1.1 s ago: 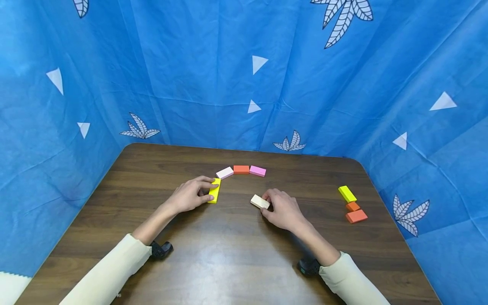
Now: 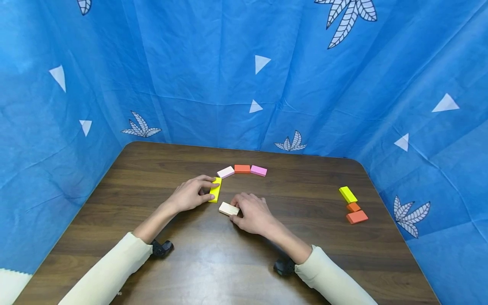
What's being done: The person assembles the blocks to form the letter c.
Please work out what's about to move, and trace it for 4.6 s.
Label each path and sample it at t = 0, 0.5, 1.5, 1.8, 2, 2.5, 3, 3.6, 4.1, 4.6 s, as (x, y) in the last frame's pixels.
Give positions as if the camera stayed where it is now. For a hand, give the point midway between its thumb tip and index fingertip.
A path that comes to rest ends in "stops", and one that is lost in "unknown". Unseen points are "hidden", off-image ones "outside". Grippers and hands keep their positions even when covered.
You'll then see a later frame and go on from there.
cream rectangular block: (229, 209) (221, 210) stops
right hand: (230, 215) (220, 217) (222, 216) (244, 208) (262, 204) (314, 194) (346, 193) (352, 197) (352, 197) (344, 195)

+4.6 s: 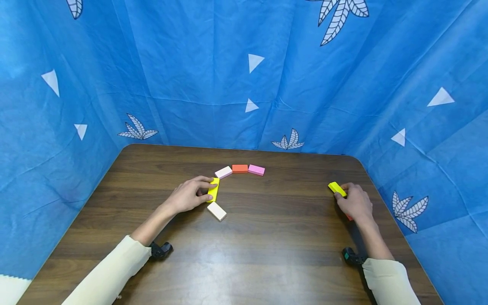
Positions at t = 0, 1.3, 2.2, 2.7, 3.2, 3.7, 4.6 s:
yellow rectangular block: (338, 190) (313, 192) (296, 196) (285, 199) (277, 204) (269, 207) (250, 214)
right hand: (342, 192) (316, 195) (298, 199) (288, 203) (278, 207) (269, 211) (250, 217)

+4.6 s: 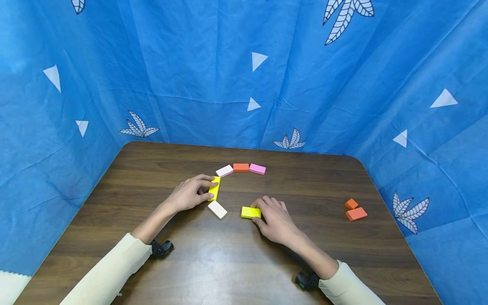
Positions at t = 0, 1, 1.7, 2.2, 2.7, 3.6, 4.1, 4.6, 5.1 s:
yellow rectangular block: (251, 213) (236, 219) stops
coral orange rectangular block: (356, 213) (356, 213) (356, 213) (356, 213) (356, 213) (357, 216) (355, 220) (348, 217) (335, 217)
right hand: (251, 216) (235, 222) (244, 221) (288, 211) (327, 213) (362, 218) (359, 222) (351, 221) (338, 220)

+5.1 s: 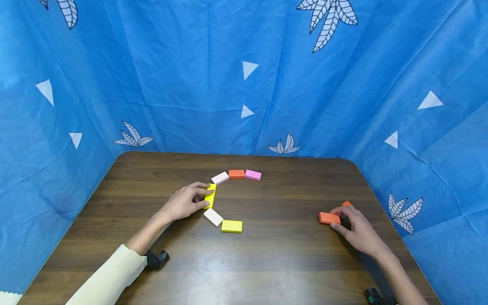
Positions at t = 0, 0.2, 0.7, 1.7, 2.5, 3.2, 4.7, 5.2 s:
coral orange rectangular block: (329, 219) (324, 218) (310, 216) (282, 220) (267, 223) (258, 223) (253, 223) (253, 223)
right hand: (333, 222) (327, 222) (313, 220) (284, 223) (268, 226) (259, 226) (269, 224) (315, 213)

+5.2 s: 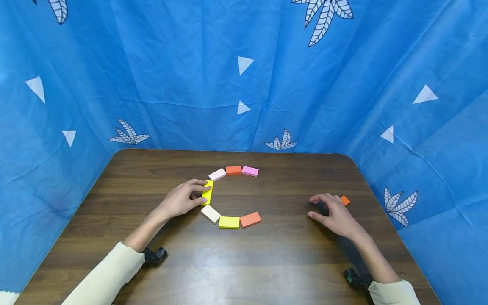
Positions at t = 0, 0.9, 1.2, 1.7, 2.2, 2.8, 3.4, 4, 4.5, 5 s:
small orange square block: (345, 201) (343, 200) (343, 200) (338, 201) (325, 201) (312, 201) (297, 203) (282, 208) (273, 210) (267, 211)
right hand: (311, 209) (347, 204) (347, 203) (341, 203) (328, 203) (315, 204) (300, 205) (284, 209) (274, 212) (268, 213)

